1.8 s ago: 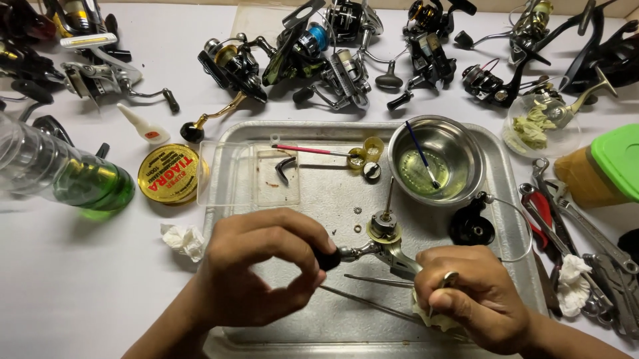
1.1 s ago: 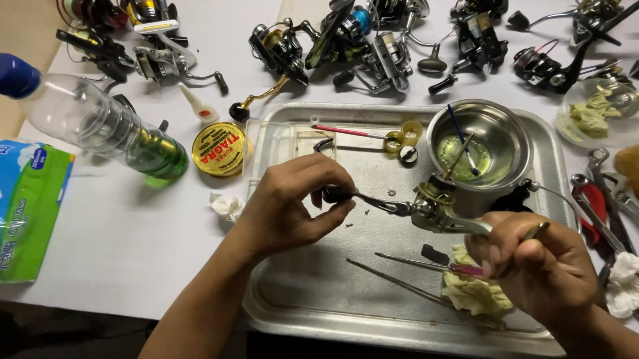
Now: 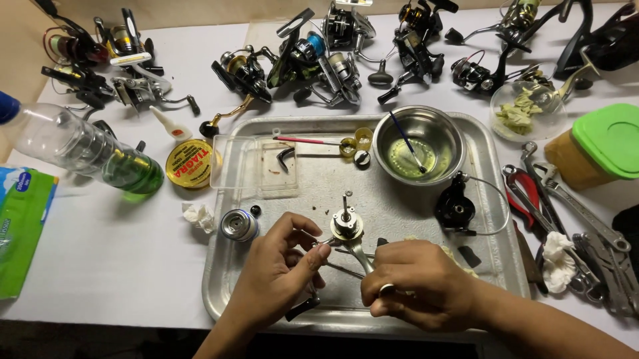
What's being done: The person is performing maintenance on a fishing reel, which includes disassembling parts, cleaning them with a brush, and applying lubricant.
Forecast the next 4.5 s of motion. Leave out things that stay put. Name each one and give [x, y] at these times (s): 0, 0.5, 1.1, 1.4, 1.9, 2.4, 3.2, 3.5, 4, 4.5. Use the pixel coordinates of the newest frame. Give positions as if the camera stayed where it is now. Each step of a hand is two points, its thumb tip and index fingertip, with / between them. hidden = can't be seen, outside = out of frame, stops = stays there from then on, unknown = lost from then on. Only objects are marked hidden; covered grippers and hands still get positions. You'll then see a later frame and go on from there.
silver fishing reel body: [348, 235] [339, 253] [307, 241] [269, 238] [268, 239] [263, 228] [327, 244] stops
chrome crank handle with black knob: [316, 265] [308, 277] [267, 285] [249, 288] [251, 295] [252, 297] [324, 306] [334, 304] [341, 300] [336, 298]
left hand: [329, 248]/[319, 239] [343, 271]/[331, 230] [314, 257]/[298, 226] [272, 254]/[263, 222] [267, 253]/[265, 224] [268, 238]/[261, 219] [313, 241]/[317, 230] [309, 257]/[320, 229] [312, 247]/[318, 227] [321, 245]/[329, 232]
right hand: [370, 309]/[369, 303] [378, 330]/[374, 325] [427, 252]/[392, 229] [452, 208]/[430, 200] [457, 201]/[439, 201] [429, 216]/[418, 217] [394, 232]/[387, 216] [396, 217]/[386, 205] [398, 209]/[387, 201] [396, 211]/[387, 199]

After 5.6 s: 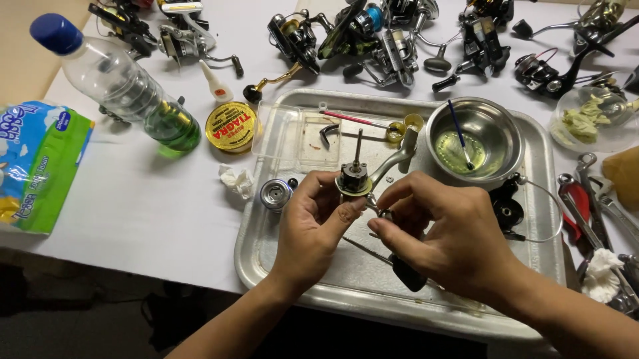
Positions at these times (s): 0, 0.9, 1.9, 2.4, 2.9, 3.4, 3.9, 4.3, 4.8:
silver fishing reel body: [358, 186] [316, 144] [337, 142] [330, 140] [321, 133] [328, 135] [333, 134] stops
chrome crank handle with black knob: [391, 239] [331, 261] [350, 271] stops
tiny metal screw: [367, 195] [367, 195] [367, 195] [367, 195] [367, 195] hidden hidden hidden [379, 205]
left hand: [363, 204]/[353, 185] [306, 140]/[293, 145] [325, 140]/[317, 140] [318, 138]/[316, 138] [310, 133]/[304, 134] [315, 137]/[310, 137] [319, 137]/[316, 142] [319, 136]/[317, 142] [324, 140]/[321, 141]
right hand: [370, 227]/[383, 210] [343, 267]/[343, 269] [347, 207]/[350, 202] [380, 177]/[384, 172] [383, 177]/[387, 174] [363, 195]/[371, 192] [372, 198]/[371, 191] [374, 201]/[373, 194] [376, 205]/[379, 204]

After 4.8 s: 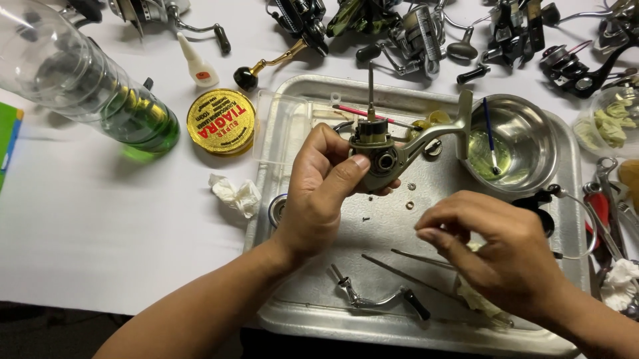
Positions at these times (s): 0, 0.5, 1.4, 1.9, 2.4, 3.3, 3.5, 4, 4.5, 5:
silver fishing reel body: [377, 158] [393, 172] [388, 167] [391, 165] [397, 162] [404, 174] [394, 167] [390, 162] [394, 156] [397, 159]
tiny metal screw: [416, 230] [434, 169] [431, 187] [420, 204] [419, 206] [467, 185] [461, 191] [446, 206] [431, 219] [422, 205]
left hand: [364, 160]/[356, 158] [380, 177]/[364, 173] [376, 171]/[361, 168] [379, 171]/[364, 169] [387, 173]/[368, 169] [389, 183]/[382, 177] [372, 168]/[381, 162] [370, 157]/[388, 158] [377, 163]/[369, 163] [388, 179]/[361, 160]
right hand: [420, 235]/[421, 233] [442, 169]/[437, 174] [443, 187]/[435, 190] [429, 203]/[423, 209] [429, 206]/[422, 214] [480, 186]/[473, 187] [456, 246]/[461, 246] [433, 285]/[418, 270] [443, 221]/[435, 224] [431, 201]/[424, 211]

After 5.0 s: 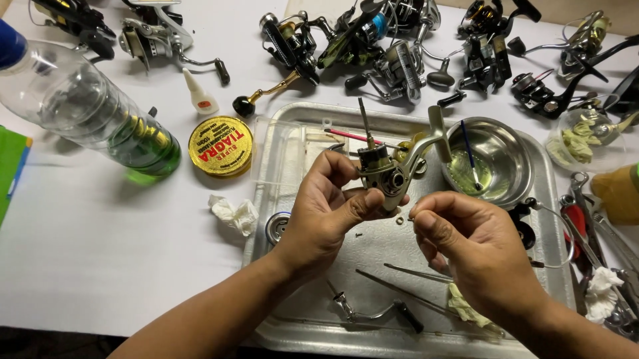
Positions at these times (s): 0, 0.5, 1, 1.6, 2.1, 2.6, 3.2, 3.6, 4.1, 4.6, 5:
silver fishing reel body: [385, 177] [384, 179] [376, 170] [374, 172] [386, 185] [392, 191] [395, 192] [399, 195] [403, 197] [403, 197] [406, 210]
tiny metal screw: [410, 219] [401, 212] hidden hidden [378, 244] [378, 244] [378, 244] [378, 244] [378, 244] [378, 244] hidden
tiny metal screw: [358, 234] [358, 234] [358, 234] [389, 211] [418, 189] [407, 177] [411, 180] [416, 186] [420, 188] [419, 184] hidden
left hand: [377, 196]/[352, 179] [381, 202]/[363, 162] [371, 188]/[352, 160] [361, 184]/[352, 162] [379, 200]/[365, 174] [385, 210]/[372, 183] [388, 214]/[374, 185] [397, 221]/[383, 188] [401, 226]/[383, 194] [396, 221]/[378, 188] [409, 232]/[412, 178]
right hand: [419, 216]/[413, 225] [412, 211]/[407, 213] [380, 247]/[382, 238] [362, 235]/[372, 237] [427, 194]/[420, 188] [418, 182]/[409, 179] [420, 184]/[410, 179] [419, 191]/[419, 189] [427, 191]/[423, 191] [449, 190]/[428, 185] [492, 278]/[489, 269]

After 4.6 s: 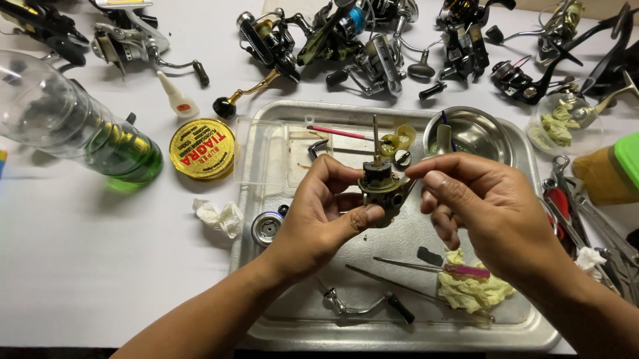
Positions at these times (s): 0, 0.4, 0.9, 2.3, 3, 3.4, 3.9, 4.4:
silver fishing reel body: [383, 189] [387, 203] [388, 208] [396, 230] [396, 233] [397, 235] [396, 232] [396, 230]
screwdriver with pink handle: [434, 267] [434, 267] [441, 269] [518, 243] [517, 245] [518, 256] [517, 249] [519, 249]
tiny metal screw: [398, 176] hidden hidden [409, 219] [409, 223] [411, 225] [409, 221] [409, 217]
left hand: [377, 214]/[358, 182] [390, 224]/[391, 170] [392, 233]/[392, 189] [401, 261]/[413, 219] [403, 265]/[416, 222] [404, 268]/[416, 224] [402, 264]/[414, 220] [403, 262]/[412, 218]
right hand: [427, 180]/[407, 176] [476, 265]/[473, 256] [468, 275]/[471, 259] [575, 264]/[558, 241] [582, 265]/[562, 239] [558, 278]/[555, 244] [536, 268]/[544, 231] [532, 261]/[540, 237]

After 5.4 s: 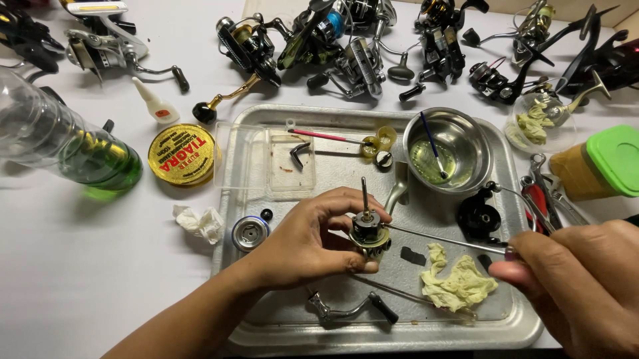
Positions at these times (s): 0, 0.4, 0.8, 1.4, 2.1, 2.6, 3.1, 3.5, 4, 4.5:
screwdriver with pink handle: [489, 248] [488, 247] [487, 242] [487, 243] [486, 247] [502, 244] [497, 253] stops
right hand: [493, 259]/[517, 242] [492, 261]/[512, 238] [486, 260]/[514, 226] [488, 256]/[508, 236] [484, 260]/[506, 243] [526, 268]/[533, 222] [515, 266]/[515, 239] [510, 263]/[513, 244] [504, 276]/[510, 247] [523, 305]/[507, 244]

